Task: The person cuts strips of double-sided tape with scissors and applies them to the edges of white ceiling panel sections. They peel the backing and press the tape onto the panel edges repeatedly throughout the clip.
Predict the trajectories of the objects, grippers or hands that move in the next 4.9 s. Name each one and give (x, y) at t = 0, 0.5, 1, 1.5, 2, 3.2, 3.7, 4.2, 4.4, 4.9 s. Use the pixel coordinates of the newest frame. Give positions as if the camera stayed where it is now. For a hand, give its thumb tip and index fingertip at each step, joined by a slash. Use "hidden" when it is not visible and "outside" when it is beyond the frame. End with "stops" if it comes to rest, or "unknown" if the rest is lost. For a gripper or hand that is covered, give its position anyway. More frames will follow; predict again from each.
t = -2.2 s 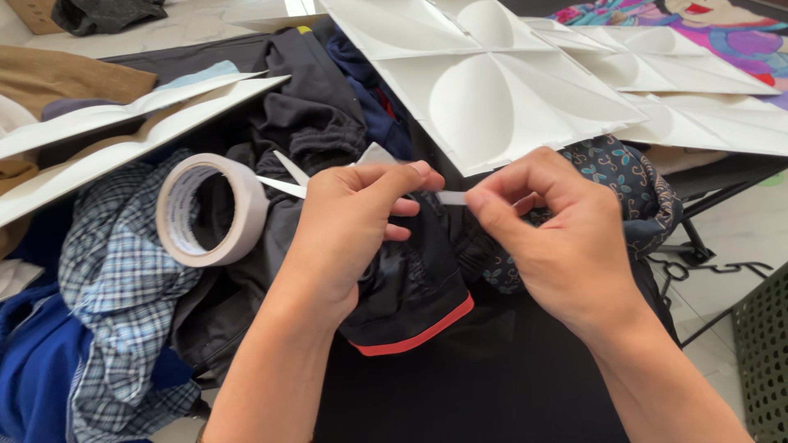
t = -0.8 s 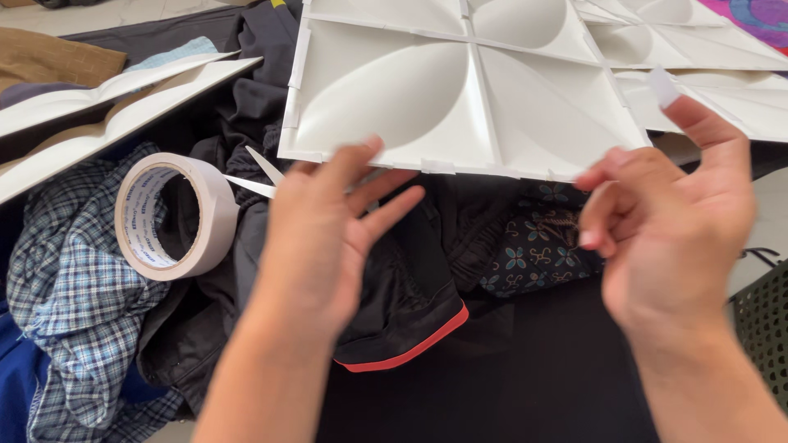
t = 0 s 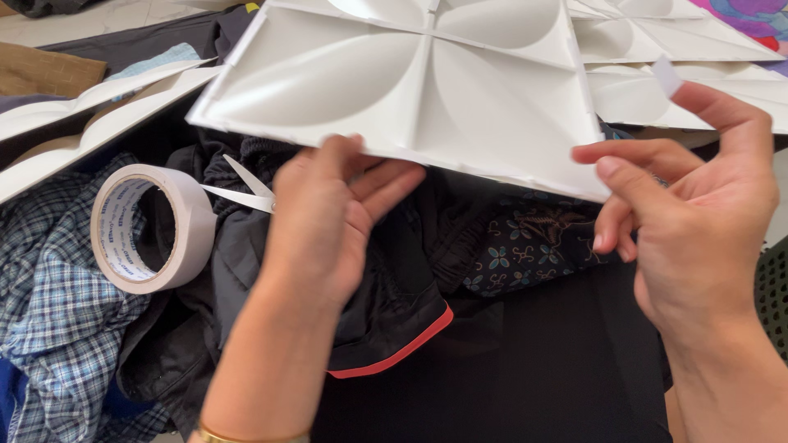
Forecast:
white embossed ceiling panel: (428, 36) (399, 42) (399, 50) (396, 49) (398, 46) (374, 55) (377, 57) (375, 59) (375, 60) (380, 49)
small strip of double-sided tape: (666, 76) (628, 84) (516, 86) (570, 110) (624, 131) (432, 126) (442, 129) (446, 131) (437, 142) (483, 129)
left hand: (351, 138)/(378, 137) (367, 162)/(378, 151) (427, 183)/(438, 183) (428, 180)/(442, 176) (510, 202)/(499, 184) (404, 213)/(423, 208) (407, 204)/(423, 205) (403, 223)/(424, 211) (399, 226)/(428, 221) (427, 200)/(409, 171)
right hand: (612, 155)/(679, 94) (586, 160)/(643, 103) (481, 208)/(535, 110) (526, 191)/(584, 121) (680, 138)/(651, 148) (433, 211)/(450, 137) (436, 212)/(458, 139) (456, 214)/(468, 140) (468, 214)/(464, 153) (471, 222)/(489, 146)

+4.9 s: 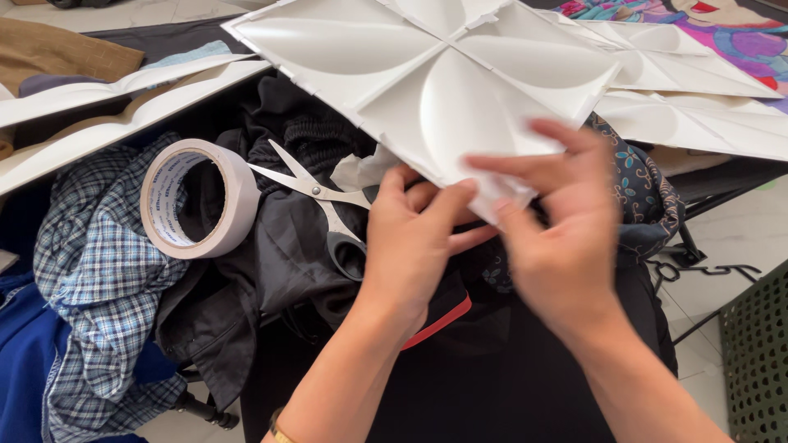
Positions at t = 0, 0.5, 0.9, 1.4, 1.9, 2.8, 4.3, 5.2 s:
white embossed ceiling panel: (448, 44) (441, 49) (434, 47) (433, 41) (415, 37) (400, 44) (410, 54) (413, 59)
small strip of double-sided tape: (522, 123) (601, 129) (674, 111) (628, 106) (537, 132) (485, 149) (520, 158) (425, 192)
left hand: (464, 184)/(445, 161) (336, 145)/(352, 125) (344, 167)/(349, 162) (264, 110)/(298, 120) (443, 192)/(459, 183) (426, 193)/(408, 177) (311, 169)/(346, 176) (379, 224)/(407, 223)
right hand: (502, 206)/(527, 137) (633, 141)/(619, 137) (690, 137)/(689, 119) (612, 137)/(644, 106) (524, 187)/(545, 145) (473, 208)/(494, 163) (553, 161)/(544, 165) (466, 158)/(448, 194)

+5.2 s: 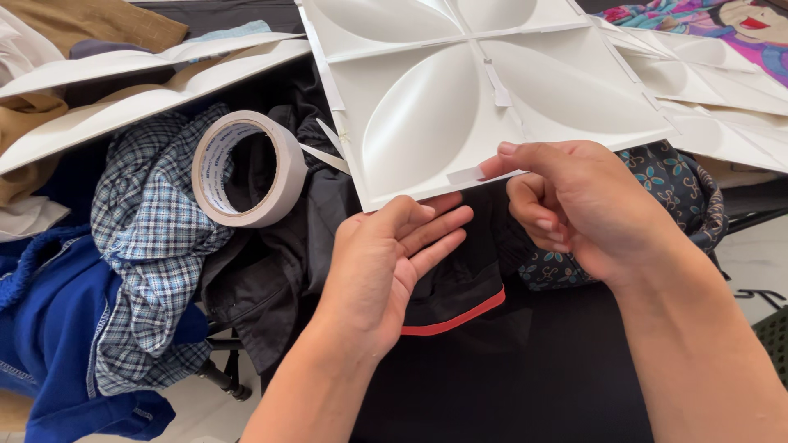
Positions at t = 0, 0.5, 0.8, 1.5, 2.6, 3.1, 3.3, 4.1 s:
small strip of double-sided tape: (465, 176) (452, 182) (450, 185) (455, 186) (459, 187) (455, 192) stops
left hand: (419, 204)/(444, 206) (416, 197)/(443, 193) (416, 196)/(444, 193) (435, 184)/(446, 186) (441, 185)/(450, 186) (447, 188)/(457, 193) (446, 190)/(459, 196) (423, 184)/(445, 194)
right hand: (512, 144)/(488, 180) (492, 143)/(476, 181) (489, 149)/(474, 185) (489, 151)/(474, 187) (471, 168)/(474, 194) (463, 186)/(481, 190) (464, 186)/(484, 190) (495, 162)/(482, 187)

